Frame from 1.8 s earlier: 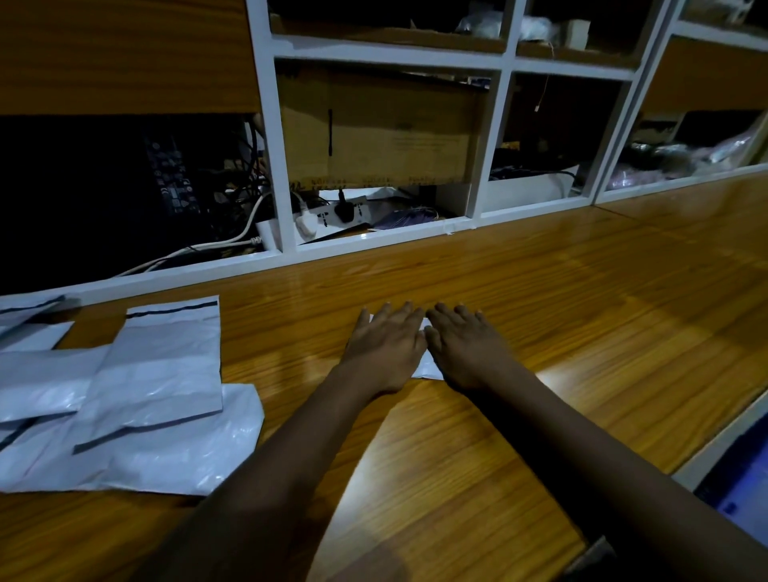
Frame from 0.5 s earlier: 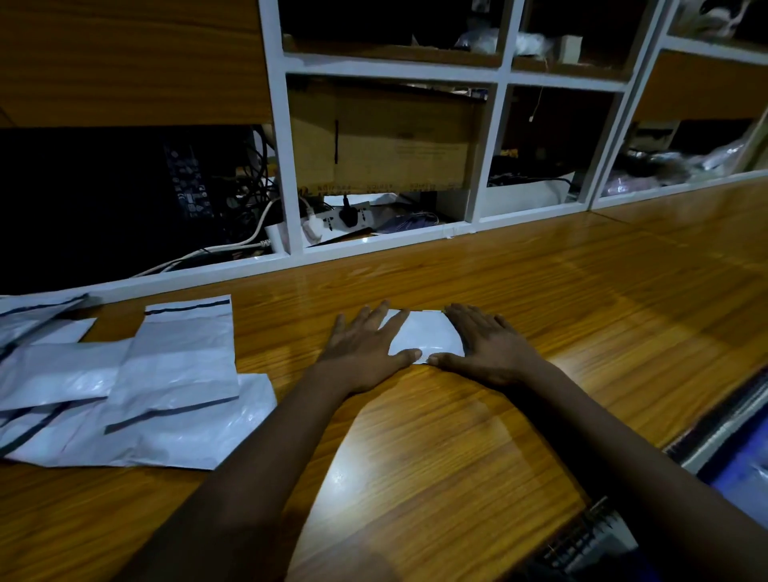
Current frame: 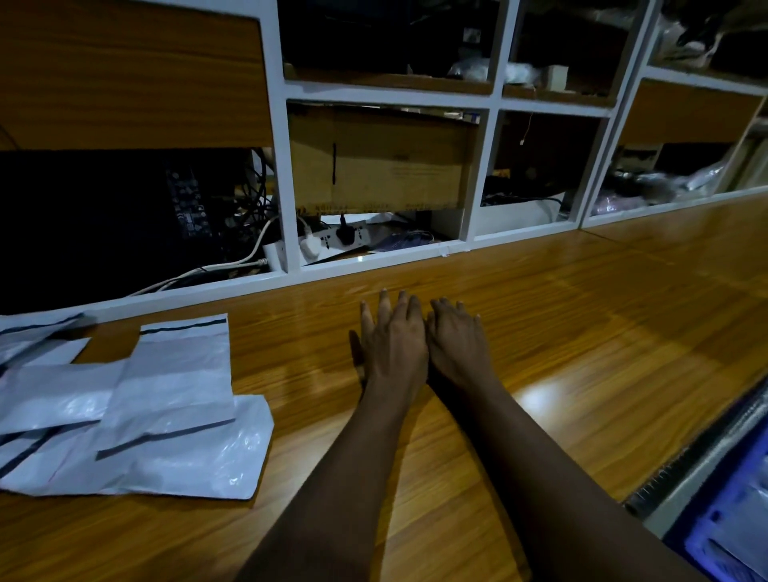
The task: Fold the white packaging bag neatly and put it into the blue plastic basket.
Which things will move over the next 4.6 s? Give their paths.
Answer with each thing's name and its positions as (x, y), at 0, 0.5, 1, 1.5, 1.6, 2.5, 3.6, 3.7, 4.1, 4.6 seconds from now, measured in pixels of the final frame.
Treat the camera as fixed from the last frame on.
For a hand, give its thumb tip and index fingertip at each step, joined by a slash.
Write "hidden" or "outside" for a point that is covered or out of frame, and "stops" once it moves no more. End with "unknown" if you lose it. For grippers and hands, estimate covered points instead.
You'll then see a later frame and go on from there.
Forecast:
white plastic packaging bag: (421, 358) (422, 362) (419, 349) (425, 347) stops
left hand: (424, 320)/(412, 290) (415, 324)/(408, 322) (407, 322)/(393, 304) (417, 354)/(405, 309) (423, 375)/(417, 331) (409, 344)/(399, 311) (402, 329)/(390, 309) (407, 332)/(400, 302) (421, 379)/(419, 340) (399, 387)/(381, 351)
right hand: (426, 318)/(435, 300) (419, 329)/(428, 319) (428, 329)/(436, 311) (440, 354)/(455, 321) (441, 367)/(441, 330) (433, 367)/(446, 326) (461, 338)/(469, 334) (462, 341)/(471, 333) (450, 374)/(451, 336) (480, 382)/(481, 369)

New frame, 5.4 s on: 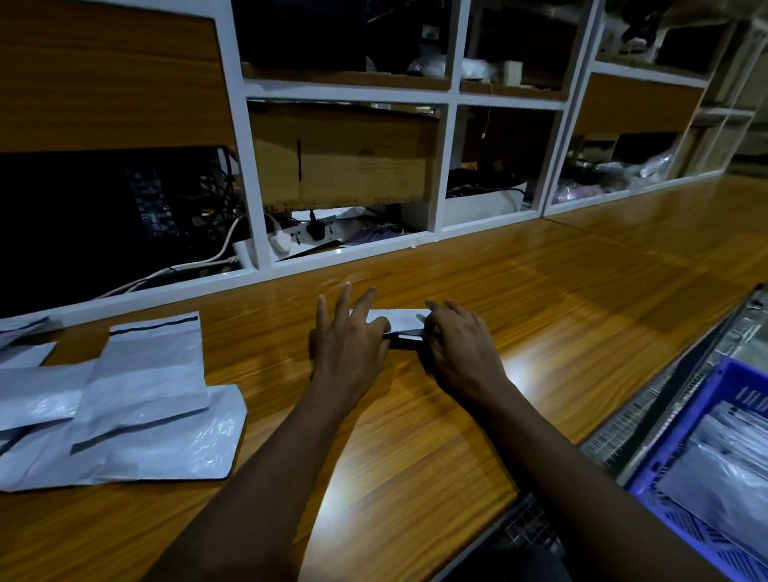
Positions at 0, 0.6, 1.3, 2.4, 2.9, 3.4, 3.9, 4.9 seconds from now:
white plastic packaging bag: (404, 324) (499, 312) outside (767, 527) outside (731, 498) stops
white plastic packaging bag: (145, 377) (145, 377) (145, 377) (145, 377) (145, 377) (145, 377) (145, 377) (272, 328)
left hand: (387, 340)/(383, 335) (492, 293)/(484, 292) outside (721, 530)/outside (731, 514)/outside (756, 394)/(751, 331) (368, 329)/(349, 281) (285, 374)/(271, 325)
right hand: (426, 334)/(426, 326) (522, 309)/(518, 309) outside outside outside (751, 408)/outside (394, 334)/(401, 299) (318, 326)/(328, 298)

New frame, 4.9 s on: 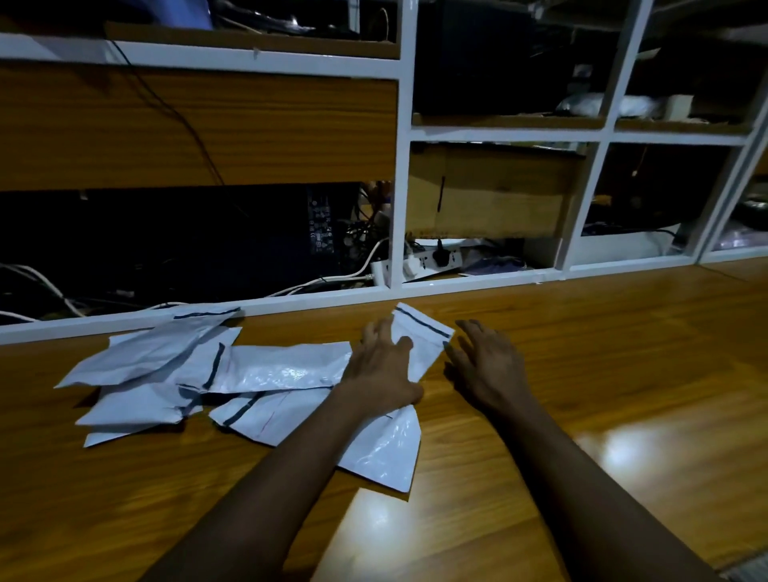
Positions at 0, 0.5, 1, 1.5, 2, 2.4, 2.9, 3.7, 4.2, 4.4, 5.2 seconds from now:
white plastic packaging bag: (410, 346) (507, 347) (597, 369) (597, 365) (593, 365) (591, 366) (596, 368) (596, 368) (591, 366) stops
left hand: (418, 390)/(407, 342) (518, 374)/(523, 352) (563, 366)/(565, 344) (562, 357)/(562, 328) (557, 359)/(554, 333) (557, 360)/(551, 334) (612, 366)/(596, 342) (579, 357)/(554, 333) (551, 351)/(523, 328) (558, 347)/(543, 322) (559, 362)/(552, 339)
right hand: (450, 350)/(459, 325) (541, 363)/(543, 352) (590, 368)/(595, 351) (566, 366)/(572, 351) (572, 363)/(568, 346) (607, 368)/(604, 356) (620, 370)/(634, 352) (616, 378)/(626, 356) (619, 375)/(629, 368) (605, 362)/(610, 356) (581, 369)/(575, 354)

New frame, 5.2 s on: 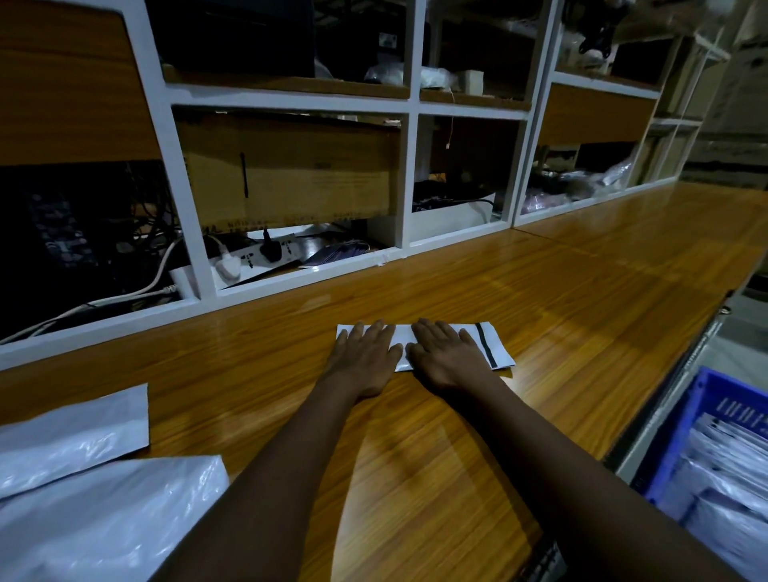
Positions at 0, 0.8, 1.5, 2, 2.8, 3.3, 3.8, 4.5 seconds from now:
left hand: (396, 348)/(390, 324) (384, 338)/(362, 317) (403, 330)/(384, 318) (394, 328)/(365, 315) (414, 325)/(408, 301) (413, 328)/(406, 311) (395, 335)/(371, 313) (379, 352)/(353, 321)
right hand: (411, 354)/(413, 335) (442, 339)/(453, 322) (414, 333)/(433, 317) (442, 336)/(448, 325) (417, 333)/(423, 320) (421, 338)/(422, 319) (463, 344)/(475, 324) (499, 367)/(504, 353)

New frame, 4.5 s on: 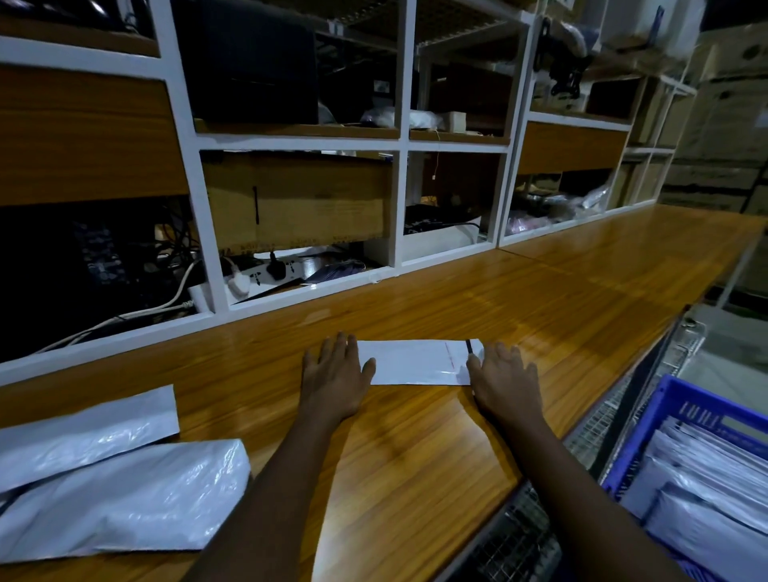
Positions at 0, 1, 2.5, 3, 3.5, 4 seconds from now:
white plastic packaging bag: (414, 362) (414, 362) (448, 369) (635, 425) (736, 533) (712, 546)
left hand: (372, 357)/(350, 332) (385, 351)/(365, 333) (429, 334)/(429, 329) (608, 368)/(602, 370) (717, 475)/(705, 474) (704, 539)/(710, 480)
right hand: (476, 370)/(482, 359) (452, 364)/(459, 354) (465, 341)/(467, 349) (670, 390)/(655, 398) outside/(760, 518) (709, 543)/(751, 497)

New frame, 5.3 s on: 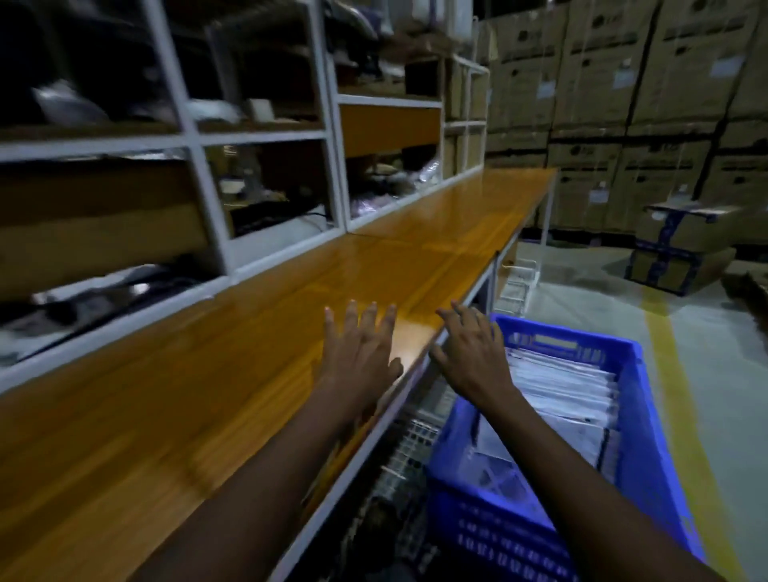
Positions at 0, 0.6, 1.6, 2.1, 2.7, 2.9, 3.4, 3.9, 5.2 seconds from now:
white plastic packaging bag: hidden outside outside outside (64, 499) (85, 487) (103, 446) (102, 447) (168, 422)
left hand: (404, 353)/(392, 298) outside outside outside (30, 514)/(22, 460) (100, 482)/(100, 438) (137, 438)/(146, 398) (139, 440)/(141, 398) (118, 431)/(114, 402)
right hand: (431, 345)/(440, 311) outside (4, 557)/(27, 490) (48, 517)/(67, 467) (151, 439)/(158, 421) (193, 410)/(190, 406) (177, 409)/(185, 399) (195, 389)/(197, 375) (175, 412)/(205, 374)

